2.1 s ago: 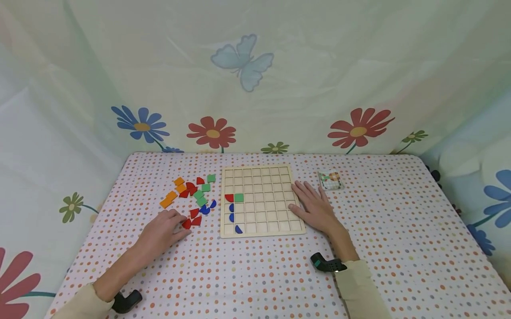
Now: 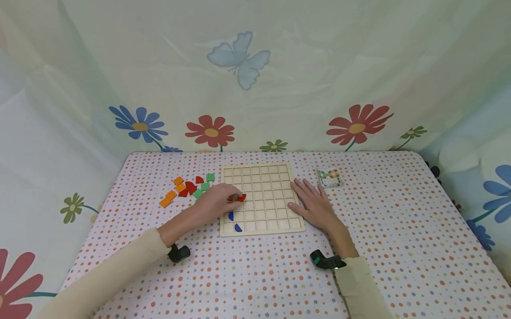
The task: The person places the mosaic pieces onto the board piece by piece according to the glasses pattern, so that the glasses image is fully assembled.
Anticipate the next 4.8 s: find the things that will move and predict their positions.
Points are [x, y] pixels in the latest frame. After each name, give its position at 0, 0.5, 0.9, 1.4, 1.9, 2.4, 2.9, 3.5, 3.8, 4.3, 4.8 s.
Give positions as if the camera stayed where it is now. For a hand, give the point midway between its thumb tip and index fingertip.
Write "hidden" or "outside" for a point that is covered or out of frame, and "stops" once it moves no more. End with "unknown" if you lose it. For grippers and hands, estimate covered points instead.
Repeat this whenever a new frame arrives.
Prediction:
left hand: [253, 201] [261, 201] [261, 199] [259, 201] [259, 201] [231, 191] [203, 200] [209, 198] stops

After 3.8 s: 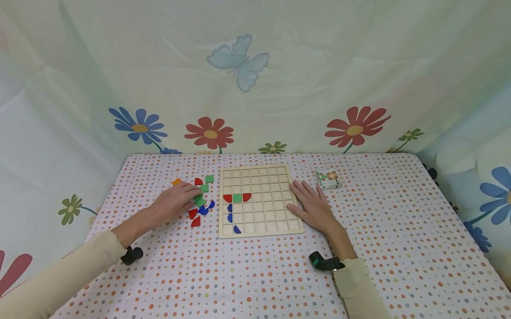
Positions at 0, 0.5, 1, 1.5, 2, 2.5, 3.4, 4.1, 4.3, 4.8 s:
green square piece: [197, 196] [198, 196] [198, 196] [203, 185] [228, 189] stops
left hand: [210, 199] [210, 200] [209, 198] [215, 191] [238, 194] [240, 194] [219, 193] [205, 213] stops

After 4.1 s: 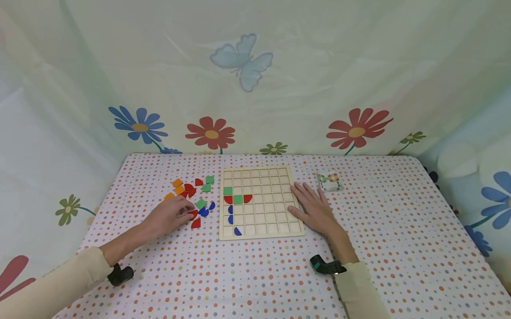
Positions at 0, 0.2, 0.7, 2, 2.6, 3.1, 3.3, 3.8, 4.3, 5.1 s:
red quarter-circle piece: [194, 214] [193, 213] [193, 212] [194, 199] [197, 200] [202, 195] [207, 186] [229, 180] stops
left hand: [205, 215] [206, 215] [207, 216] [210, 202] [212, 202] [216, 196] [223, 188] [244, 181] [242, 185] [242, 186]

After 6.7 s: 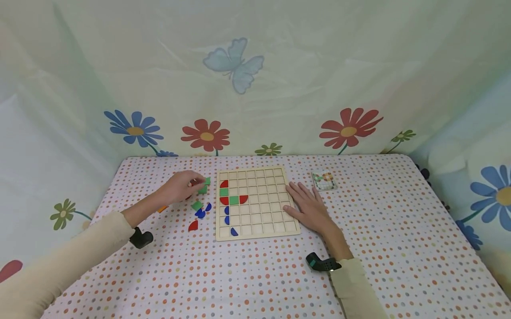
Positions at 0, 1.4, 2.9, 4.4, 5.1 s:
green square piece: [196, 206] [197, 206] [221, 181] [234, 183] [233, 183]
left hand: [216, 186] [210, 205] [235, 182] [246, 186] [242, 193]

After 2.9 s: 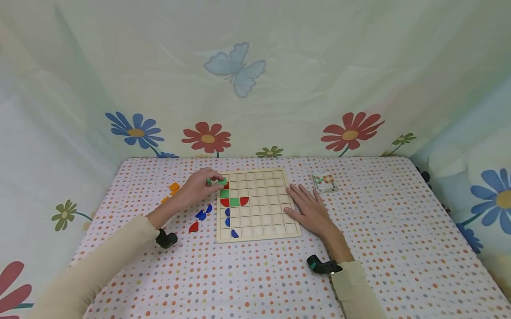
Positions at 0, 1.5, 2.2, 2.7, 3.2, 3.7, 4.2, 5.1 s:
green square piece: [222, 183] [234, 185] stops
left hand: [235, 184] [246, 188] [243, 194] [224, 226] [207, 227] [209, 225] [209, 220] [215, 197]

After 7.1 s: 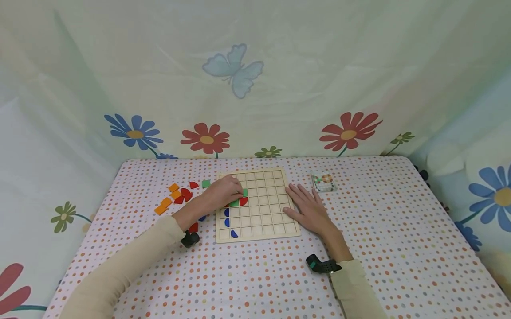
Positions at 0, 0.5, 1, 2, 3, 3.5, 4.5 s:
red quarter-circle piece: [194, 228] [194, 228] [194, 228] [194, 228] [194, 226] [191, 227] [231, 182]
left hand: [254, 197] [252, 198] [235, 220] [209, 229] [207, 229] [205, 228] [244, 186]

